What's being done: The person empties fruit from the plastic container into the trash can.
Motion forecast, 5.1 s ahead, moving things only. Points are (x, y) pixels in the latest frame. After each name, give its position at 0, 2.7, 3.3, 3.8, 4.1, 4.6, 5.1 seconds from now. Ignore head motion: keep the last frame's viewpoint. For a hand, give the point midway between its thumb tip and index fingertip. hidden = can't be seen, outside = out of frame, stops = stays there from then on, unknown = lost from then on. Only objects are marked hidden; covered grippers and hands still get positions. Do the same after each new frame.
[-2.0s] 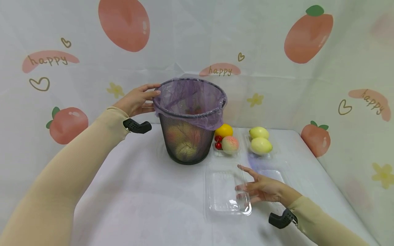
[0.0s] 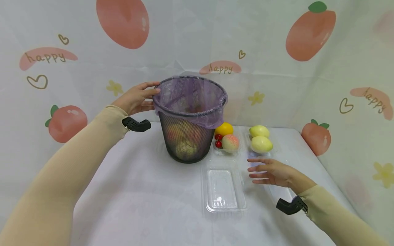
clear plastic container: (262, 142) (262, 142) (260, 141) (256, 140) (256, 140) (257, 140) (262, 128)
pale yellow lemon: (262, 144) (262, 144) (260, 144) (255, 143) (255, 143) (256, 142) (260, 130)
pale yellow lemon: (260, 132) (260, 132) (258, 132) (253, 130) (253, 130) (255, 130) (260, 119)

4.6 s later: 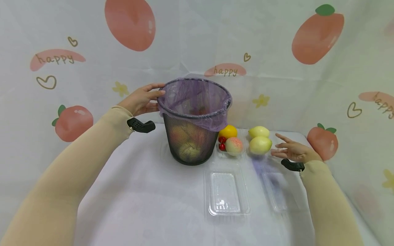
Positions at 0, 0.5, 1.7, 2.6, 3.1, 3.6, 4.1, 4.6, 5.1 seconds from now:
clear plastic container: (261, 143) (266, 132) (263, 86) (243, 72) (233, 66) (225, 64) (225, 64) (234, 62) (256, 65)
pale yellow lemon: (260, 146) (265, 134) (259, 91) (234, 84) (225, 83) (218, 88) hidden hidden hidden
pale yellow lemon: (259, 133) (264, 122) (262, 73) (240, 60) (230, 57) (218, 61) (195, 113) hidden hidden
right hand: (278, 141) (284, 131) (283, 88) (258, 74) (246, 70) (236, 72) (237, 72) (248, 68) (275, 70)

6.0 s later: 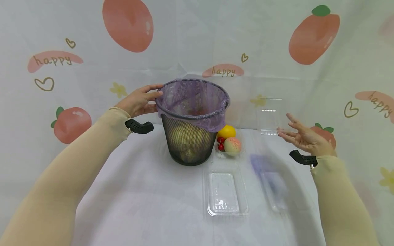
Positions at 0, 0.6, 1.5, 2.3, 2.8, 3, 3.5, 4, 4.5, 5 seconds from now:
clear plastic container: (271, 117) (264, 141) (266, 145) stops
right hand: (289, 118) (281, 137) (281, 147) (284, 149) unknown

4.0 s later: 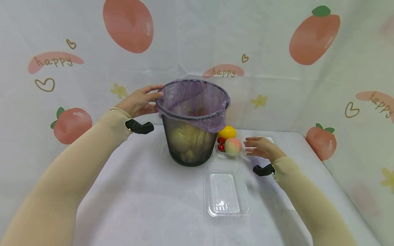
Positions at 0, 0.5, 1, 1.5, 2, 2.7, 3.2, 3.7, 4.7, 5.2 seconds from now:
clear plastic container: (229, 148) (229, 148) (229, 147) (231, 145) (231, 145) (236, 141) (248, 127) (259, 106) (239, 68) (228, 66)
orange-yellow citrus fruit: (228, 133) (228, 133) (227, 133) (228, 132) (228, 132) (233, 130) (245, 115) (257, 93) (239, 56) (226, 57)
pink peach: (233, 147) (233, 147) (232, 147) (234, 145) (233, 145) (238, 142) (252, 129) (265, 108) (242, 77) (230, 79)
red cherries: (222, 144) (222, 144) (221, 144) (222, 144) (222, 146) (227, 142) (238, 127) (248, 106) (225, 78) (218, 83)
right hand: (245, 142) (243, 145) (241, 144) (241, 139) (241, 139) (248, 136) (263, 122) (277, 102) (254, 65) (239, 64)

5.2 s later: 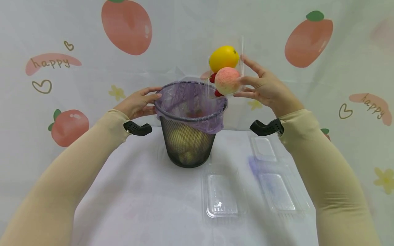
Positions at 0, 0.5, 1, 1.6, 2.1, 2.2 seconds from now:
clear plastic container: (226, 68) (219, 70) (217, 71) stops
orange-yellow citrus fruit: (224, 59) (217, 63) (215, 64) (213, 63) (211, 63) (209, 63)
pink peach: (228, 81) (222, 84) (220, 86) (219, 86) stops
red cherries: (215, 85) (211, 88) (210, 88) (207, 84) (205, 84) (201, 92)
right hand: (237, 67) (229, 70) (226, 72) (224, 72) stops

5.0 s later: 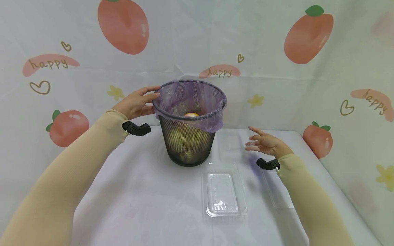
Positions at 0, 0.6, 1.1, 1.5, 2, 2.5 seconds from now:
clear plastic container: (233, 139) (231, 144) (230, 146) stops
right hand: (250, 134) (246, 139) (245, 144) (244, 146) (244, 145) (248, 138)

